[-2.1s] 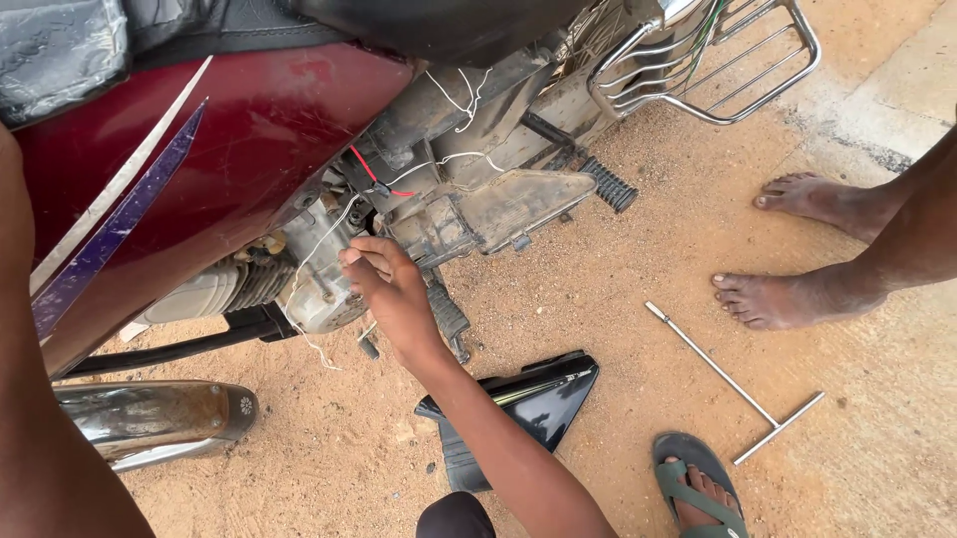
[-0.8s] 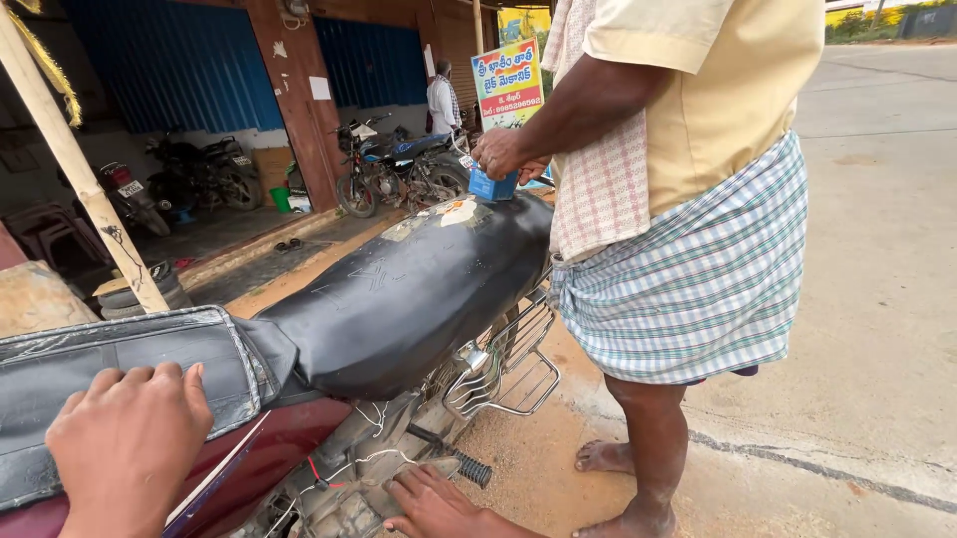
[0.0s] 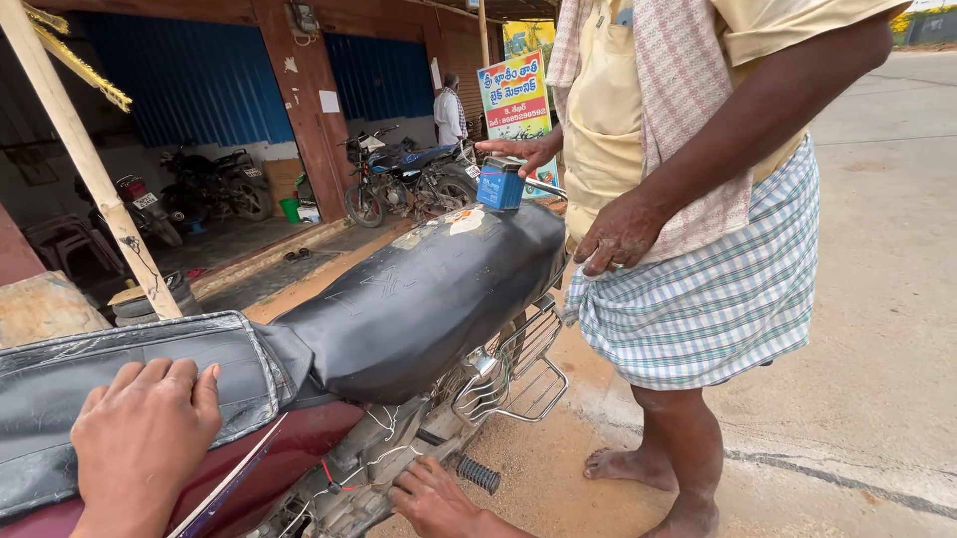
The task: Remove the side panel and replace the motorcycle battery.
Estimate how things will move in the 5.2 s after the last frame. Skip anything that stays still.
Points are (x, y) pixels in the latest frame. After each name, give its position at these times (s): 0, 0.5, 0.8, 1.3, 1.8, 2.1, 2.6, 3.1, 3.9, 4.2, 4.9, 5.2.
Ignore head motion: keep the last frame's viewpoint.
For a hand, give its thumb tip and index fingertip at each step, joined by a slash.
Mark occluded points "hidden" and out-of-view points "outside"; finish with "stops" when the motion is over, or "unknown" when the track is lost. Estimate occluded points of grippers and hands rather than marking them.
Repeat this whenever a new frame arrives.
left hand: (208, 370)/(181, 394) (204, 379)/(179, 402) (211, 383)/(184, 403) (214, 383)/(185, 403) (213, 384)/(185, 405) (214, 383)/(186, 403) (215, 381)/(186, 401) (213, 384)/(185, 404) (205, 384)/(177, 412) (185, 404)/(163, 422) (176, 414)/(169, 429) (168, 420)/(167, 424)
right hand: (398, 514)/(395, 492) (400, 464)/(407, 458) (402, 472)/(405, 457) (398, 477)/(409, 460) (395, 445)/(397, 454) (395, 447)/(405, 438) (402, 446)/(409, 435) (403, 441)/(406, 439) (457, 434)/(452, 453) (481, 431)/(475, 447) (493, 434)/(487, 451) (459, 428)/(454, 454)

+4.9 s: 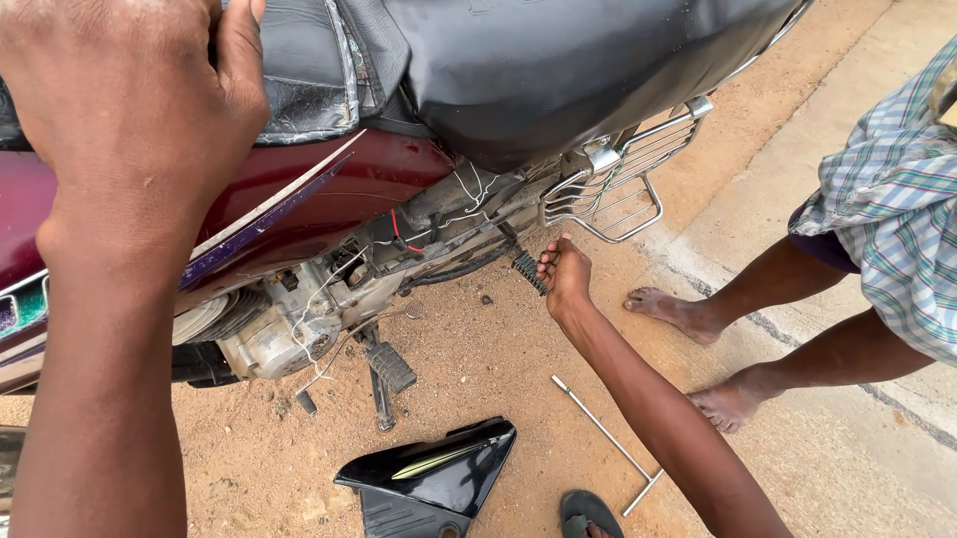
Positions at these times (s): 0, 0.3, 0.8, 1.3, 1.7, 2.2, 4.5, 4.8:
metal T-handle socket wrench: (613, 439) (613, 439) (613, 439) (613, 439) (613, 439) (613, 439) (660, 455) (662, 468)
left hand: (208, 33)/(197, 56) (194, 37)/(192, 44) (203, 46)/(186, 69) (211, 58)/(191, 81) (211, 60)/(189, 87) (215, 49)/(194, 81) (352, 452)/(334, 432) outside
right hand: (563, 234)/(552, 249) (541, 215)/(524, 239) (493, 208)/(486, 210) (484, 188)/(492, 203) (482, 203)/(491, 205) (478, 195)/(493, 201) (663, 467)/(661, 466) (668, 481)/(666, 475)

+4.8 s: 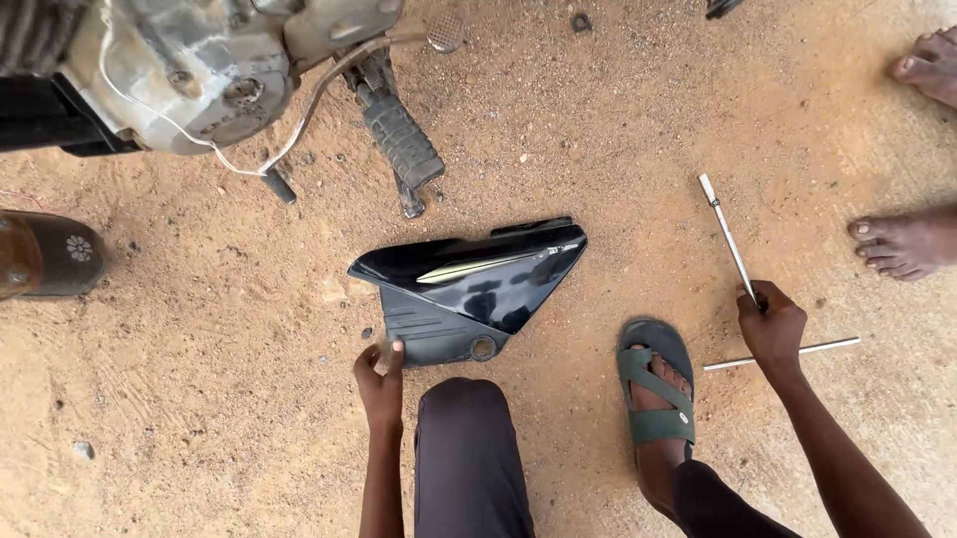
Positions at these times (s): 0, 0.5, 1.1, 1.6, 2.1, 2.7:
black motorcycle side panel: (461, 293) (461, 293) (454, 312) (477, 524) outside outside
metal T-handle socket wrench: (746, 284) (744, 288) (801, 282) outside outside outside
left hand: (398, 341)/(368, 340) (402, 334)/(388, 332) (391, 349)/(387, 341) outside/(369, 521) outside outside
right hand: (745, 295)/(745, 287) (742, 297)/(747, 296) (797, 300)/(798, 303) outside outside outside

